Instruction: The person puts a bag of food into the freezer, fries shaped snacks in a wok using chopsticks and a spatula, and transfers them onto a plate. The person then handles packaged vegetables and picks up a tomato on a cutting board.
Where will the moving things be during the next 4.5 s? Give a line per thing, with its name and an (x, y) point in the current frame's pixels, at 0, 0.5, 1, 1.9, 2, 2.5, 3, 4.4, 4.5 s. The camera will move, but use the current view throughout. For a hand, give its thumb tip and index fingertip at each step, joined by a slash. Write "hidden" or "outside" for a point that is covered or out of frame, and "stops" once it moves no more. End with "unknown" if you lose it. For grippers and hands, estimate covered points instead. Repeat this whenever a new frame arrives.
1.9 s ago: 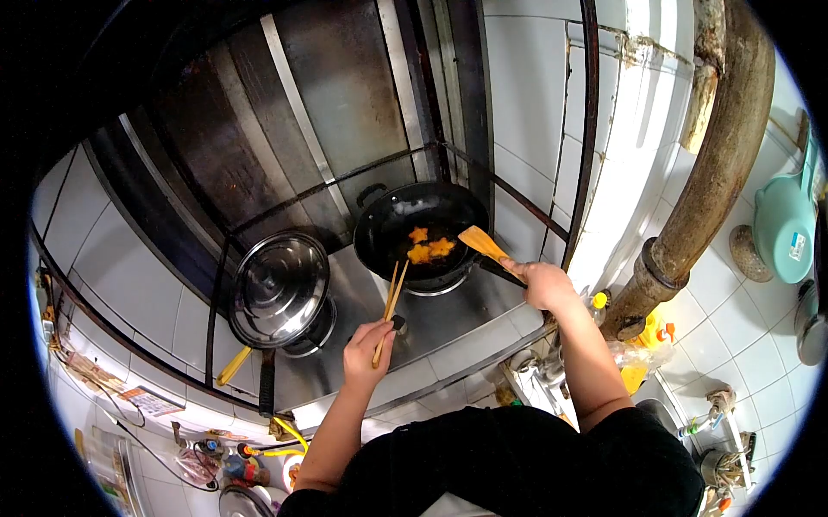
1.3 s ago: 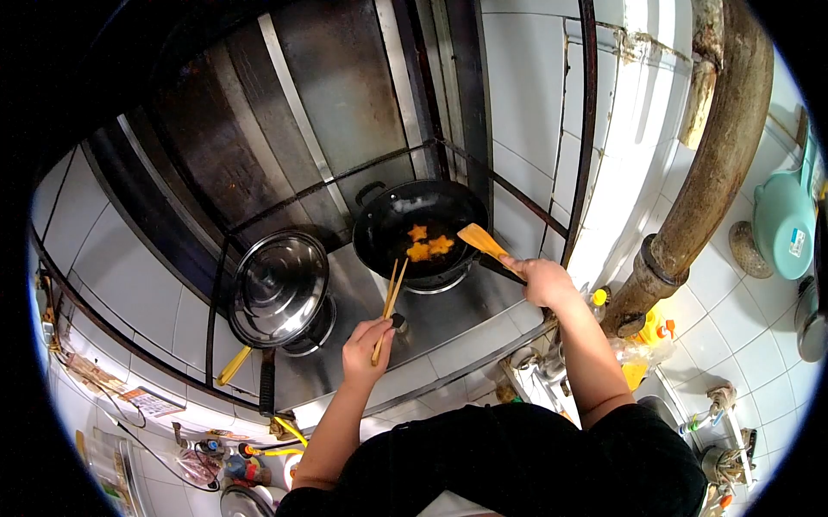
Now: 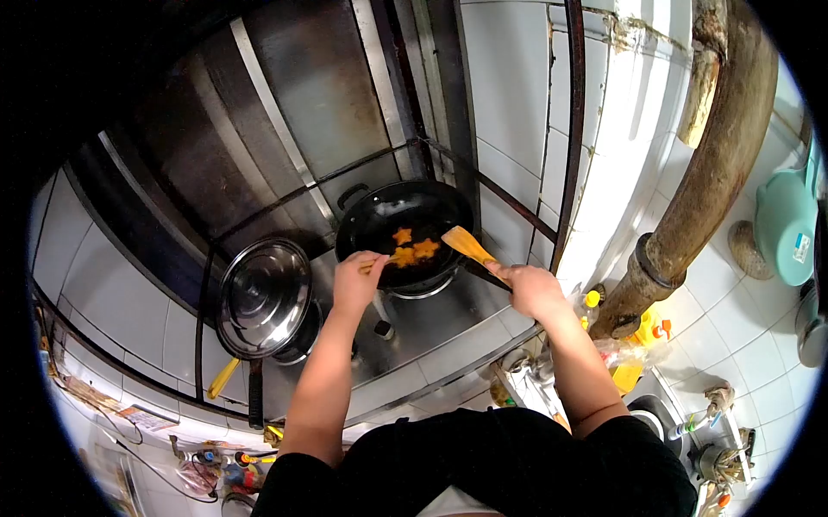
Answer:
pair of wooden chopsticks: (378, 264) (395, 239) (388, 224) (359, 277) (357, 288) (346, 308) (381, 290) (375, 259) (360, 250)
wooden spatula: (472, 251) (474, 248) (477, 247) (473, 255) (472, 256) (472, 256) (429, 244) (423, 251) (431, 266)
left hand: (386, 259)/(381, 258) (395, 229)/(388, 234) (387, 217)/(381, 221) (365, 274)/(361, 272) (363, 303)/(358, 297) (358, 333)/(353, 325) (388, 321)/(383, 306) (377, 240)/(373, 245) (363, 237)/(361, 243)
right hand: (522, 292)/(492, 265) (521, 291)/(491, 262) (506, 291)/(497, 263) (503, 290)/(495, 268) (504, 288)/(495, 269) (510, 283)/(503, 265) (474, 274)/(462, 248) (469, 282)/(452, 259) (479, 281)/(462, 262)

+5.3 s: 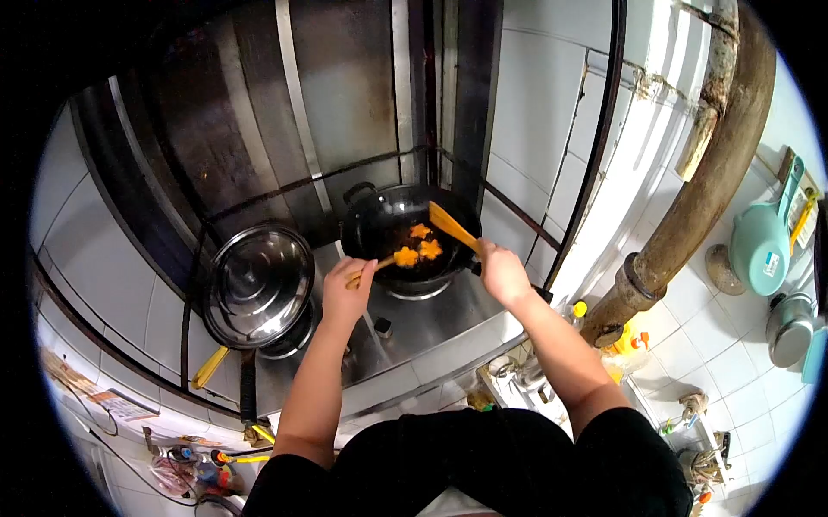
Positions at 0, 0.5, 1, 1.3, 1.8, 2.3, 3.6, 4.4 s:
pair of wooden chopsticks: (371, 270) (385, 239) (378, 273) (430, 297) (384, 260) (428, 333) (658, 476) (647, 479)
wooden spatula: (457, 231) (440, 251) (463, 247) (454, 255) (467, 267) (612, 383) (728, 482) (732, 450)
left hand: (376, 263)/(372, 265) (389, 231)/(385, 235) (381, 276)/(380, 271) (424, 330)/(427, 314) (377, 275)/(377, 268) (385, 338)/(400, 328) (654, 470)/(652, 471) (643, 477)/(640, 478)
right hand: (490, 260)/(481, 241) (482, 284)/(473, 267) (486, 272)/(480, 265) (473, 277)/(461, 275) (482, 305)/(479, 292) (597, 425)/(593, 411) (731, 493)/(729, 492) (720, 467)/(720, 465)

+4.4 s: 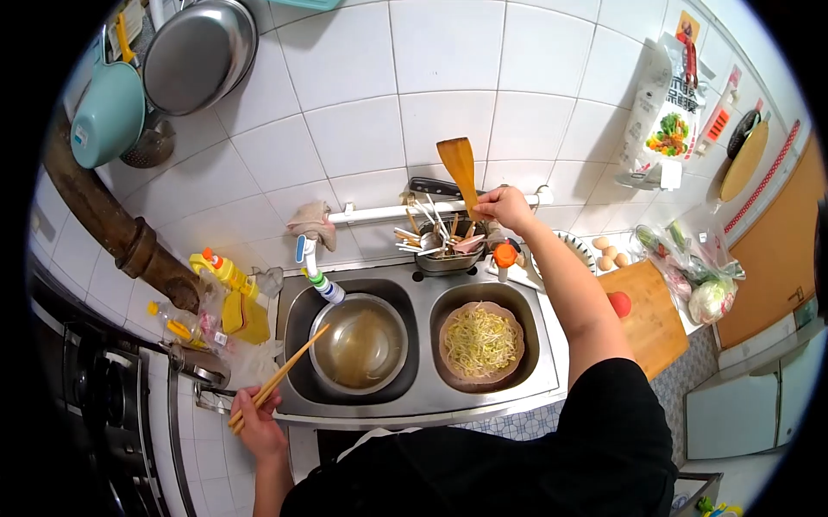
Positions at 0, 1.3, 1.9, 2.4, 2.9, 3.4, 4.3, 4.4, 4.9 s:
pair of wooden chopsticks: (278, 376) (329, 254) (450, 199) (395, 223) (163, 428) hidden hidden (79, 417) hidden
left hand: (237, 392)/(253, 389) (310, 251)/(317, 249) (462, 184)/(448, 190) (385, 219)/(388, 226) (153, 451)/(158, 443) unknown
right hand: (476, 208)/(475, 206) (474, 199)/(476, 195) (528, 279)/(523, 278) (497, 302)/(490, 299) (272, 372)/(265, 366) (145, 445)/(134, 439) (95, 368)/(84, 355) stops

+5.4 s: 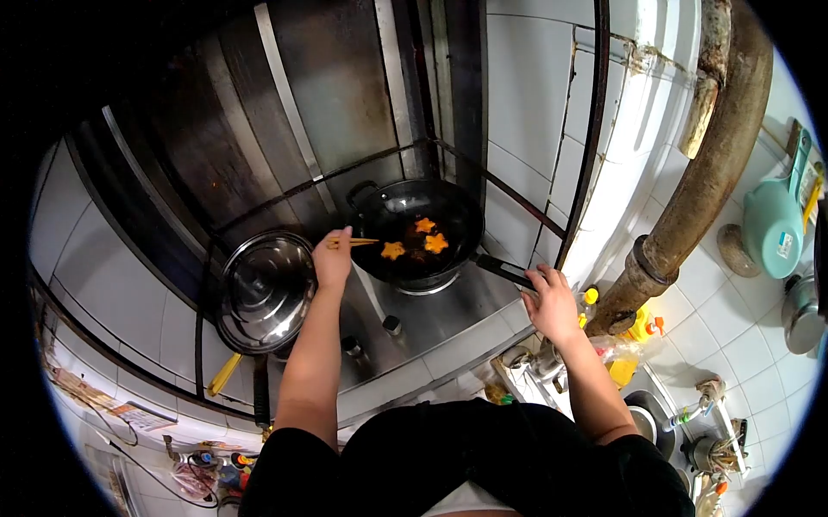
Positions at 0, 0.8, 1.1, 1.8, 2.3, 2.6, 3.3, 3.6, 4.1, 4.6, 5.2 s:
pair of wooden chopsticks: (352, 242) (408, 240) (398, 216) (391, 226) (414, 216) (390, 235) (374, 278) (377, 309) (373, 314) stops
star-shaped snack: (436, 243) (428, 234) (419, 224) (419, 232) (419, 234) (411, 236) stops
star-shaped snack: (424, 226) (424, 226) (424, 226) (424, 226) (436, 228) (433, 245) stops
left hand: (348, 228)/(348, 237) (420, 233)/(411, 235) (402, 199)/(393, 207) (390, 208)/(384, 217) (416, 205)/(407, 210) (398, 225)/(391, 229) (370, 284)/(367, 282) (383, 332)/(380, 325) (377, 335)/(376, 328) stops

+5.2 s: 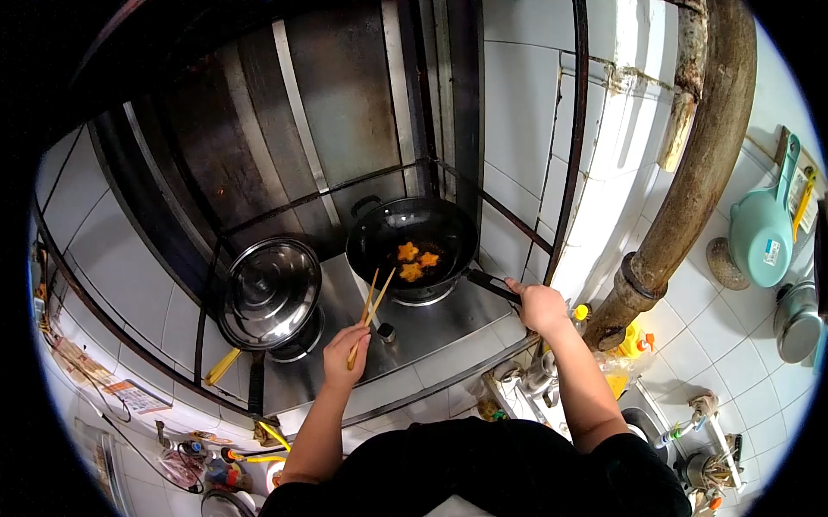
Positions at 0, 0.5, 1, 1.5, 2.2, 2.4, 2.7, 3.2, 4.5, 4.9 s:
pair of wooden chopsticks: (367, 318) (368, 316) (366, 316) (377, 280) (390, 266) (391, 267) (396, 267) (369, 247) (395, 243) (392, 242)
star-shaped snack: (411, 271) (411, 271) (411, 271) (411, 271) (414, 271) (413, 271) (415, 270) (403, 255) (403, 266) (403, 266)
left hand: (367, 337)/(366, 330) (366, 336)/(366, 330) (367, 335)/(365, 329) (374, 281)/(372, 280) (389, 250)/(388, 263) (391, 254)/(388, 266) (396, 253)/(391, 264) (362, 228)/(365, 242) (396, 236)/(395, 237) (395, 229)/(388, 238)

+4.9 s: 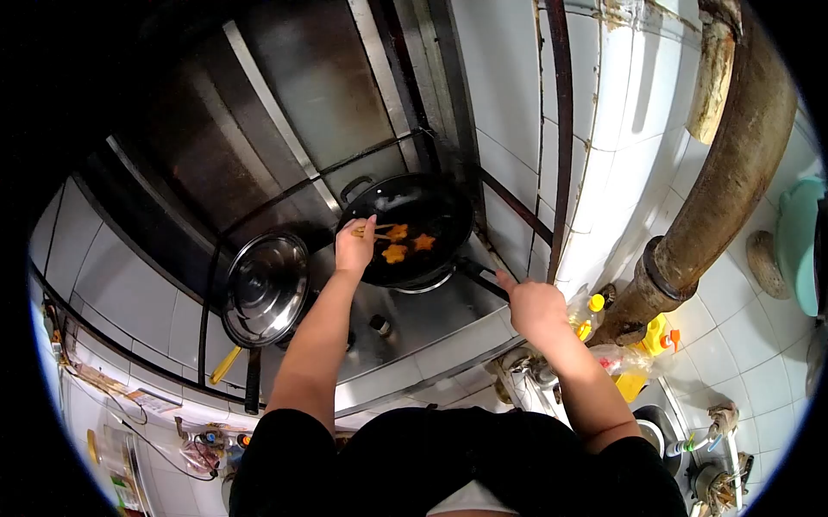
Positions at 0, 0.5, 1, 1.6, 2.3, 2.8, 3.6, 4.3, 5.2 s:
pair of wooden chopsticks: (373, 231) (347, 237) (364, 236) (378, 243) (351, 251) (371, 227) (358, 238) (365, 265) (341, 262)
left hand: (373, 217)/(369, 227) (319, 225)/(333, 234) (354, 228)/(358, 234) (356, 220)/(367, 234) (350, 237)/(352, 245) (363, 206)/(369, 220) (352, 223)/(352, 233) (362, 254)/(362, 256) (322, 242)/(328, 255)

